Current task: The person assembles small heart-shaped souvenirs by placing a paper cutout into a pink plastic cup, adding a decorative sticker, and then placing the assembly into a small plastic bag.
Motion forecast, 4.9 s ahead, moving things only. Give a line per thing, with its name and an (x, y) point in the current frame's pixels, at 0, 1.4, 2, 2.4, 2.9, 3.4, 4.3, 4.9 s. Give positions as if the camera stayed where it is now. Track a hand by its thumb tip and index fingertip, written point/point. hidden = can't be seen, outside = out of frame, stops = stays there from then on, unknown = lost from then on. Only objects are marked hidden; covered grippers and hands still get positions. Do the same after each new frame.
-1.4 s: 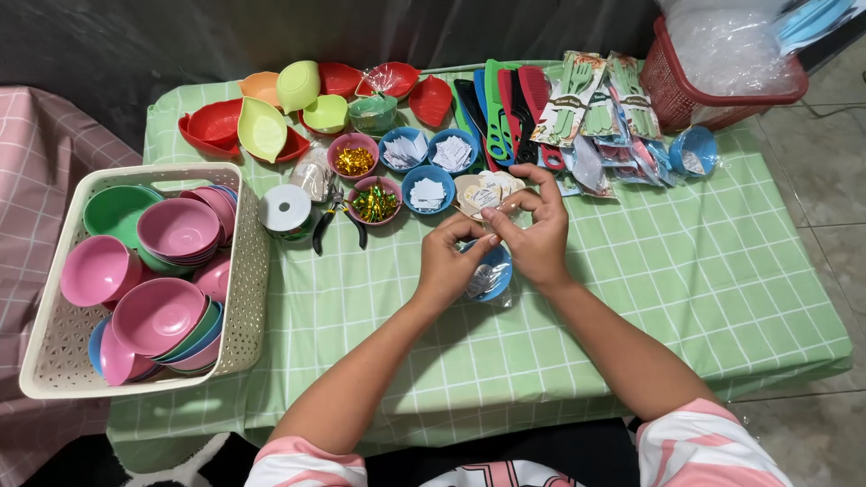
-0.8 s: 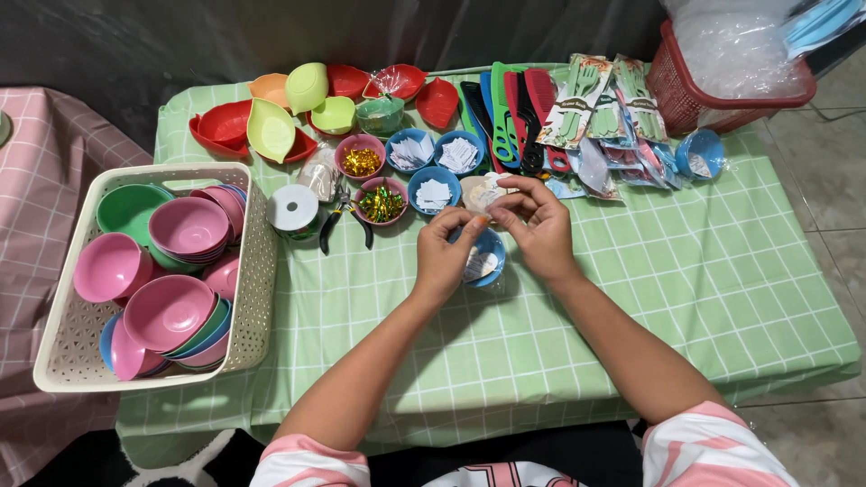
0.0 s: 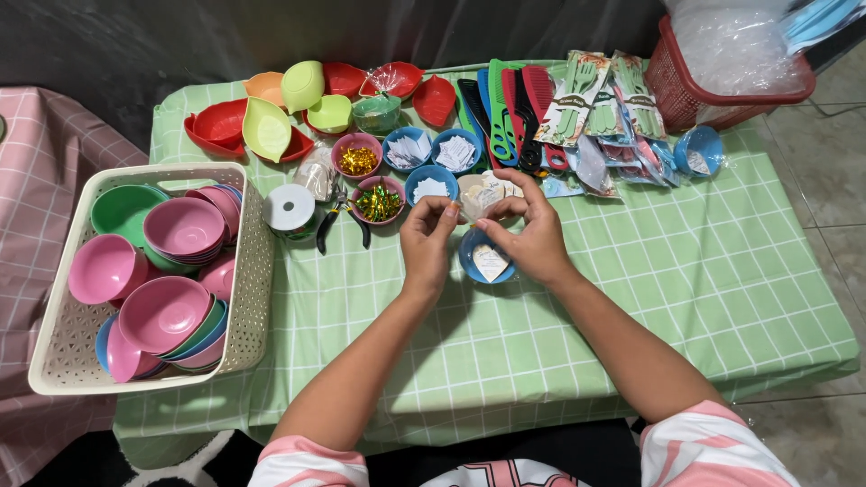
blue bowl wrapped in clear bag with heart tag: (487, 257) (611, 209) (738, 238) (792, 176) (756, 158) stops
clear plastic bag: hidden hidden hidden hidden hidden hidden (748, 59) (785, 30)
left hand: (455, 205)/(458, 204) (469, 205)/(452, 180) (460, 208)/(453, 185) (460, 210)/(455, 190) (460, 209)/(458, 191) (462, 208)/(460, 193) stops
right hand: (478, 226)/(496, 169) (603, 171)/(616, 156) (683, 263)/(732, 212) (765, 200)/(797, 167) (734, 193)/(771, 128) (820, 103)/(826, 91) (750, 73)/(757, 68) (836, 17)/(832, 24)

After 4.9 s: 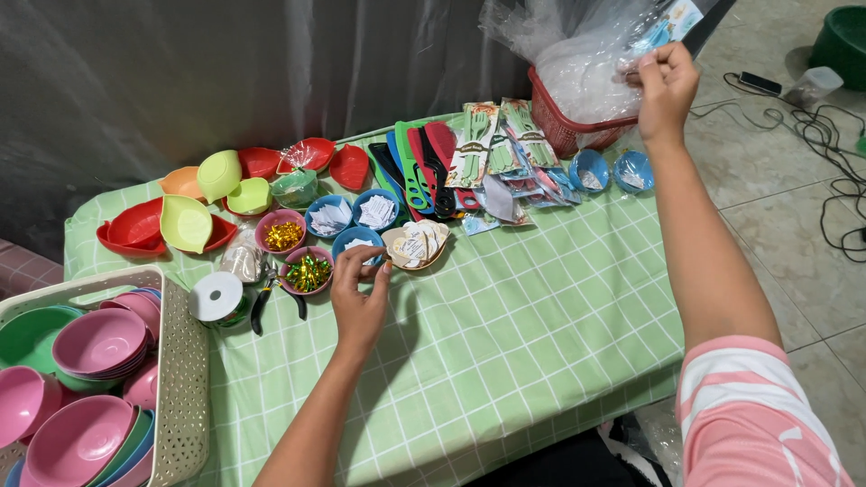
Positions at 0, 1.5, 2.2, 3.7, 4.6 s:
clear plastic bag: (612, 70) (418, 252) (414, 235) (407, 239) (407, 267)
left hand: (385, 264)/(383, 250) (416, 276)/(396, 244) (408, 273)/(396, 271) (359, 253)/(328, 232) (358, 254)/(356, 252)
right hand: (644, 57)/(642, 62) (450, 229)/(450, 226) (454, 226)/(455, 228) (456, 235)/(457, 235) (451, 232)/(443, 243)

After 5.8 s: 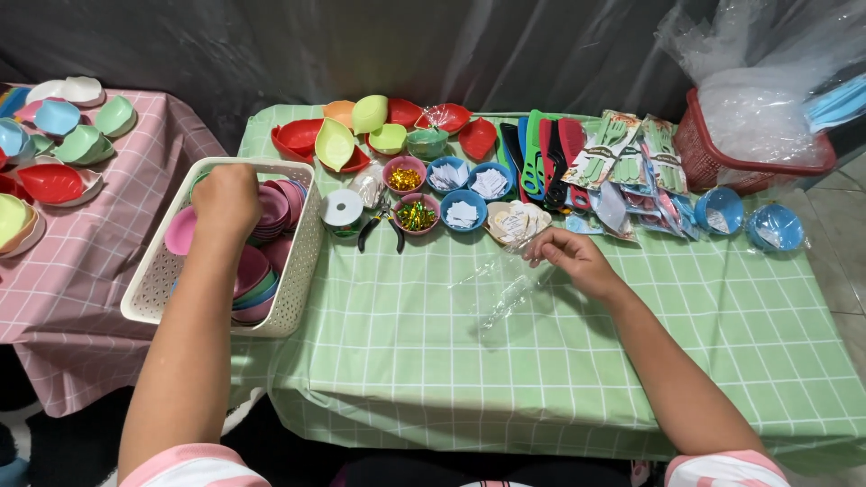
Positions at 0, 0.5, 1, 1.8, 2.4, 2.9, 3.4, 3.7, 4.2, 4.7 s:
clear plastic bag: (503, 292) (513, 296) (509, 330) (509, 321) (519, 318) (497, 310) (498, 310) (492, 306) (496, 300) (482, 301)
small pink plastic bowl: (264, 206) (251, 193) (478, 222) (499, 232) (526, 228) (529, 236) (529, 218) (513, 228) (518, 228) (508, 238)
left hand: (244, 198)/(250, 195) (218, 180)/(217, 164) (450, 216)/(444, 224) (479, 232)/(469, 250) (510, 270)/(504, 271) (501, 254)/(492, 252) (505, 260)/(496, 260) (498, 251)/(487, 251) (497, 249)/(485, 248) (495, 249)/(486, 228)
right hand: (540, 244)/(536, 257) (543, 247)/(541, 265) (501, 280)/(510, 279) (509, 251)/(511, 225) (539, 233)/(529, 229) (546, 223)/(542, 228) (552, 222)/(549, 193) (535, 233)/(536, 198) (543, 236)/(541, 204) (529, 240)/(525, 214)

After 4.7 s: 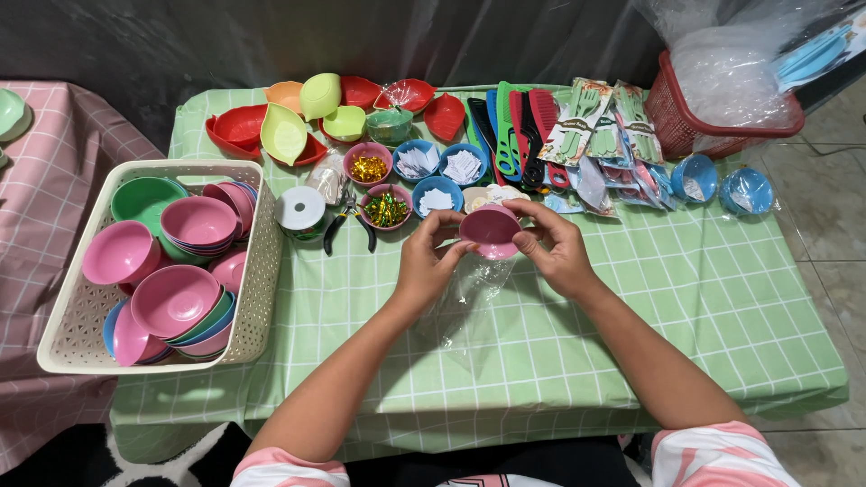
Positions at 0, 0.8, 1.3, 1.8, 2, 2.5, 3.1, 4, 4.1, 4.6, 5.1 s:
clear plastic bag: (467, 300) (487, 296) (492, 292) (510, 292) (505, 291) (425, 230) (463, 244) (488, 274) stops
small pink plastic bowl: (490, 231) (491, 241) (492, 251) (502, 248) (497, 246) (402, 178) (449, 203) (482, 242) (483, 240) (481, 237) (478, 234)
heart-shaped paper tag: hidden hidden hidden hidden hidden (489, 211) (511, 194) (474, 224) stops
left hand: (476, 242)/(464, 220) (481, 249)/(470, 209) (482, 246)/(475, 216) (483, 244)/(483, 218) (478, 243)/(479, 215) (376, 181)/(373, 157) (430, 204)/(426, 172) (468, 233)/(470, 201) (467, 232)/(468, 201) (466, 230)/(467, 202) (463, 226)/(464, 200)
right hand: (512, 231)/(505, 202) (503, 245)/(494, 208) (504, 229)/(495, 219) (516, 221)/(509, 217) (519, 219)/(504, 217) (498, 213)/(497, 190) (518, 181)/(522, 177) (481, 210)/(489, 209) (484, 209)/(490, 209) (486, 217)/(491, 216) (487, 217)/(488, 210)

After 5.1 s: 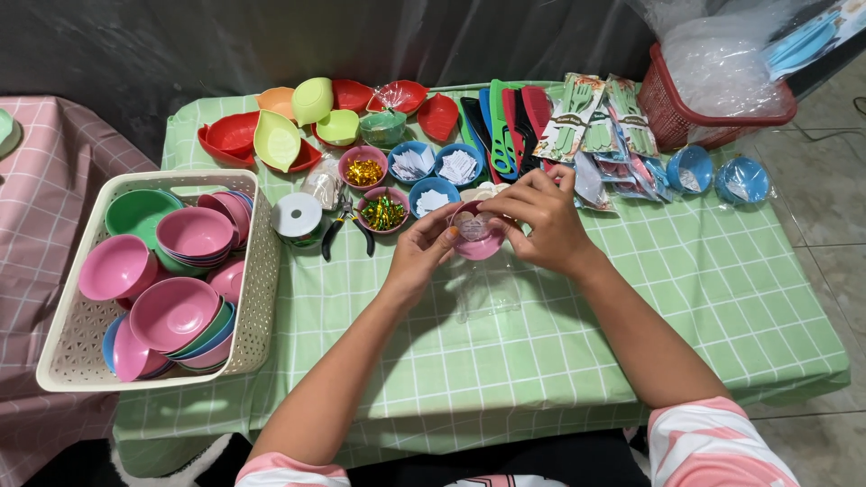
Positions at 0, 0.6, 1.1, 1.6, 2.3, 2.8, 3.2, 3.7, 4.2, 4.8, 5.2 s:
clear plastic bag: (484, 271) (490, 282) (494, 286) (491, 286) (451, 276) (441, 277) (445, 259) (458, 251) (455, 261) (464, 248) (466, 247)
small pink plastic bowl: (476, 234) (475, 234) (479, 244) (479, 257) (450, 282) (440, 297) (446, 271) (455, 267) (460, 280) (462, 261) (463, 259)
heart-shaped paper tag: (472, 226) (472, 227) (475, 237) (476, 253) (454, 272) (449, 290) (455, 270) (462, 263) (470, 276) (470, 257) (468, 256)
left hand: (460, 227)/(460, 200) (445, 221)/(445, 218) (446, 221)/(445, 231) (447, 222)/(442, 232) (439, 217)/(433, 225) (439, 217)/(431, 224) (432, 210)/(434, 204) (446, 220)/(441, 228) (422, 209)/(433, 213) (454, 222)/(455, 224) (451, 223)/(452, 225)
right hand: (485, 217)/(485, 210) (491, 204)/(486, 205) (494, 205)/(498, 213) (485, 211)/(489, 216) (463, 262)/(465, 227) (449, 272)/(440, 218) (461, 243)/(459, 186) (476, 224)/(499, 155) (467, 271)/(455, 196) (473, 244)/(473, 183) (482, 199)/(477, 201)

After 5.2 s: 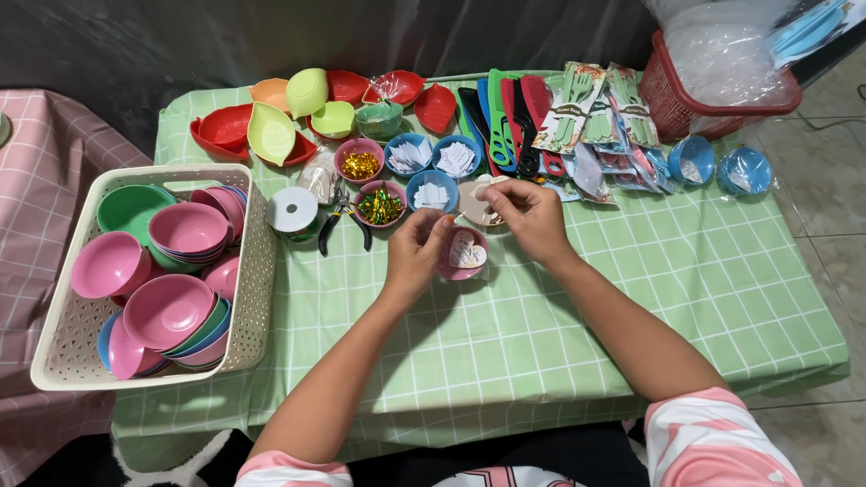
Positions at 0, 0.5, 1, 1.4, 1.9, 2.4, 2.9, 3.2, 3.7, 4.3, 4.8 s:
clear plastic bag: (464, 241) (475, 250) (463, 238) (457, 243) (452, 256) (446, 262) (456, 255) stops
small pink plastic bowl: (461, 253) (479, 254) (467, 245) (457, 251) (452, 266) (448, 272) (459, 265) (461, 269) (463, 264) stops
heart-shaped paper tag: (467, 250) (488, 251) (473, 242) (463, 247) (456, 260) (456, 274) hidden hidden hidden hidden hidden
left hand: (449, 216)/(450, 219) (454, 223)/(465, 227) (459, 220)/(455, 214) (458, 225)/(453, 219) (453, 225)/(452, 221) (442, 213)/(441, 207) (454, 224)/(453, 222) (452, 224)/(450, 222) (427, 202)/(423, 190) (454, 226)/(453, 221) (457, 222)/(456, 214)
right hand: (481, 193)/(475, 194) (475, 211)/(469, 215) (471, 205)/(462, 209) (471, 211)/(458, 218) (459, 222)/(443, 232) (446, 240)/(446, 250) (465, 227)/(464, 238) (452, 238)/(459, 243) (459, 229)/(458, 242) (463, 229)/(466, 239) (456, 236)/(465, 234)

